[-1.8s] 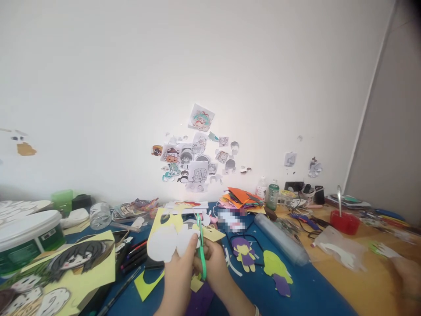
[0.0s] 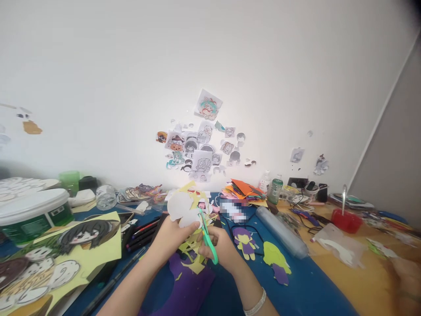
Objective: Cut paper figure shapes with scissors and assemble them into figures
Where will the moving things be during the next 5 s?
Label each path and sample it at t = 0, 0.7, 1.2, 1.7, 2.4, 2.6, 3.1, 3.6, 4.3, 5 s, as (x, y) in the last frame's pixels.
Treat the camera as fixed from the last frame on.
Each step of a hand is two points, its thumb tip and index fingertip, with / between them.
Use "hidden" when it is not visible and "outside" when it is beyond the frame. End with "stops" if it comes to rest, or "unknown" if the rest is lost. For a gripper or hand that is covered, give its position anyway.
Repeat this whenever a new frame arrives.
green scissors: (208, 237) (207, 236) (208, 237) (225, 228) (227, 228) (226, 230) (243, 213) (210, 243) (210, 238) (208, 237)
white paper figure template: (184, 209) (186, 211) (185, 210) (194, 215) (203, 229) (202, 228) (194, 216) (183, 210) (197, 218) (193, 216)
pale yellow paper sheet with cutouts: (194, 231) (196, 232) (196, 231) (209, 221) (230, 237) (226, 238) (217, 232) (201, 234) (206, 240) (205, 239)
left hand: (199, 220)/(197, 211) (202, 222)/(200, 210) (201, 221)/(200, 209) (206, 225)/(207, 225) (207, 222)/(218, 231) (209, 223)/(219, 226) (199, 213)/(203, 228) (193, 213)/(191, 212) (204, 224)/(200, 215) (200, 223)/(196, 213)
right hand: (196, 255)/(197, 242) (195, 255)/(199, 242) (196, 255)/(200, 241) (209, 233)/(213, 221) (214, 231)/(216, 219) (211, 234)/(215, 220) (228, 216)/(231, 213) (207, 255)/(206, 250) (200, 256)/(197, 245) (197, 255)/(198, 246)

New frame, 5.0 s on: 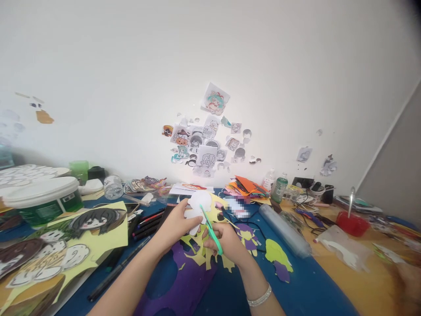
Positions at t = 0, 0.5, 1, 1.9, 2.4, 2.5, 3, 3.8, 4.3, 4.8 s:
green scissors: (211, 231) (210, 232) (210, 232) (212, 230) (217, 233) (217, 233) (216, 236) (217, 237) (221, 234) (223, 236)
white paper figure template: (198, 210) (200, 212) (202, 214) (201, 213) (206, 221) (206, 222) (205, 227) (207, 228) (209, 220) (210, 226)
pale yellow paper sheet with cutouts: (209, 233) (211, 233) (212, 235) (215, 232) (221, 234) (220, 234) (220, 234) (223, 237) (221, 232) (217, 230)
left hand: (204, 216)/(201, 207) (202, 220)/(197, 209) (202, 222)/(195, 213) (202, 209)/(198, 204) (209, 218)/(207, 215) (210, 219)/(209, 216) (208, 223)/(208, 222) (203, 220)/(201, 225) (210, 217)/(211, 217) (209, 219)/(208, 220)
right hand: (201, 247)/(201, 239) (200, 250)/(201, 241) (199, 249)/(210, 247) (201, 246)/(201, 229) (206, 246)/(208, 243) (206, 246)/(210, 245) (205, 253)/(203, 233) (204, 254)/(203, 233) (206, 246)/(207, 238) (212, 243)/(211, 235)

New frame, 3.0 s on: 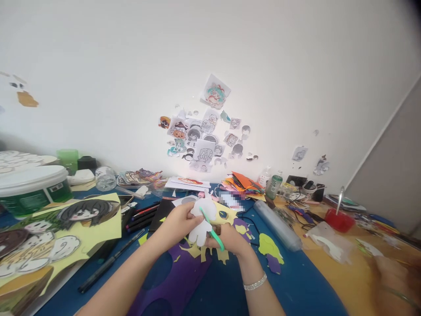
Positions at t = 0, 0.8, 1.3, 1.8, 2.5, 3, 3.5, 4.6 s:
white paper figure template: (202, 220) (203, 222) (206, 214) (207, 220) (207, 217) (209, 217) (210, 218) (211, 222)
pale yellow paper sheet with cutouts: (217, 227) (219, 230) (217, 225) (214, 224) (211, 222) (211, 222) stops
right hand: (201, 246)/(199, 227) (200, 247)/(199, 227) (202, 240)/(203, 232) (208, 236)/(207, 229) (205, 236)/(209, 230) (201, 232)/(208, 231) (202, 236)/(208, 232) (201, 233)/(201, 223)

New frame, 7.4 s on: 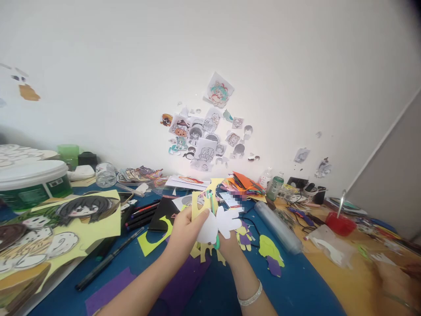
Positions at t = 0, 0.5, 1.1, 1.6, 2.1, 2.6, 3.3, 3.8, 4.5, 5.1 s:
green scissors: (214, 225) (211, 223) (219, 208) (213, 224) (214, 225) (213, 223) (212, 225) (209, 228) (208, 233) (213, 224)
white paper figure template: (216, 224) (209, 234) (217, 215) (200, 218) (200, 219) (197, 218) (194, 220) (188, 223) (188, 225) (197, 225)
pale yellow paper sheet with cutouts: (209, 219) (211, 224) (223, 223) (222, 222) (222, 225) (221, 226) (216, 229) (217, 236) (215, 235) (219, 231)
left hand: (210, 209)/(210, 213) (207, 214)/(204, 222) (222, 224)/(215, 203) (206, 206)/(203, 210) (209, 208)/(204, 214) (208, 209)/(204, 213) (206, 213)/(204, 212) (200, 218)/(200, 217) (199, 224)/(200, 221) (208, 209)/(205, 211)
right hand: (211, 223)/(207, 216) (211, 229)/(215, 235) (216, 219)/(218, 222) (205, 227)/(213, 229) (200, 226)/(209, 228) (198, 230)/(210, 233) (202, 233)/(203, 227) (201, 244)/(201, 219) (200, 247)/(202, 223) (201, 235)/(205, 211)

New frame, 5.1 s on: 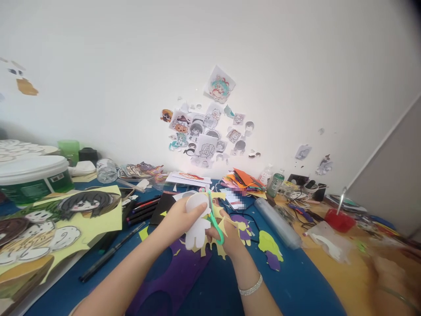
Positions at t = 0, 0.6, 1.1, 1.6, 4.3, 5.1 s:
green scissors: (214, 219) (214, 218) (214, 217) (215, 218) (211, 220) (208, 228)
white paper figure template: (197, 220) (201, 222) (200, 223) (200, 225) (186, 227) (178, 234)
left hand: (208, 204)/(206, 207) (210, 203)/(206, 208) (211, 204)/(208, 207) (213, 206)/(209, 209) (204, 210)/(204, 218) (197, 222)/(191, 228)
right hand: (202, 229)/(205, 207) (202, 227)/(205, 225) (203, 226)/(205, 213) (202, 226)/(203, 214) (201, 234)/(202, 222) (194, 245)/(194, 223)

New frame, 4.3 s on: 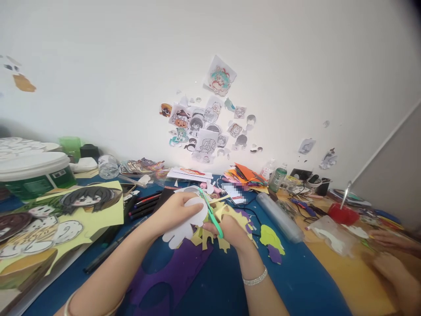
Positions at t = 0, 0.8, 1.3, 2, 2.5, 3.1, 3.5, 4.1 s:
green scissors: (211, 214) (208, 222) (205, 221) (203, 216) (193, 216) (190, 230) stops
white paper figure template: (186, 221) (178, 228) (176, 225) (177, 203) (166, 193) (185, 202) (202, 195) (210, 193)
pale yellow paper sheet with cutouts: (222, 224) (219, 224) (215, 222) (208, 223) (193, 228) (196, 237) stops
left hand: (204, 204)/(204, 213) (197, 216)/(192, 222) (195, 215)/(190, 222) (184, 186)/(185, 191) (172, 177)/(171, 184) (185, 179)/(186, 190) (196, 186)/(202, 194) (211, 199)/(213, 192)
right hand: (201, 228)/(203, 216) (194, 239)/(194, 218) (191, 236)/(194, 230) (196, 219)/(202, 198) (196, 232)/(196, 198) (196, 200)/(193, 198) (192, 203)/(201, 201) (206, 201)/(207, 204)

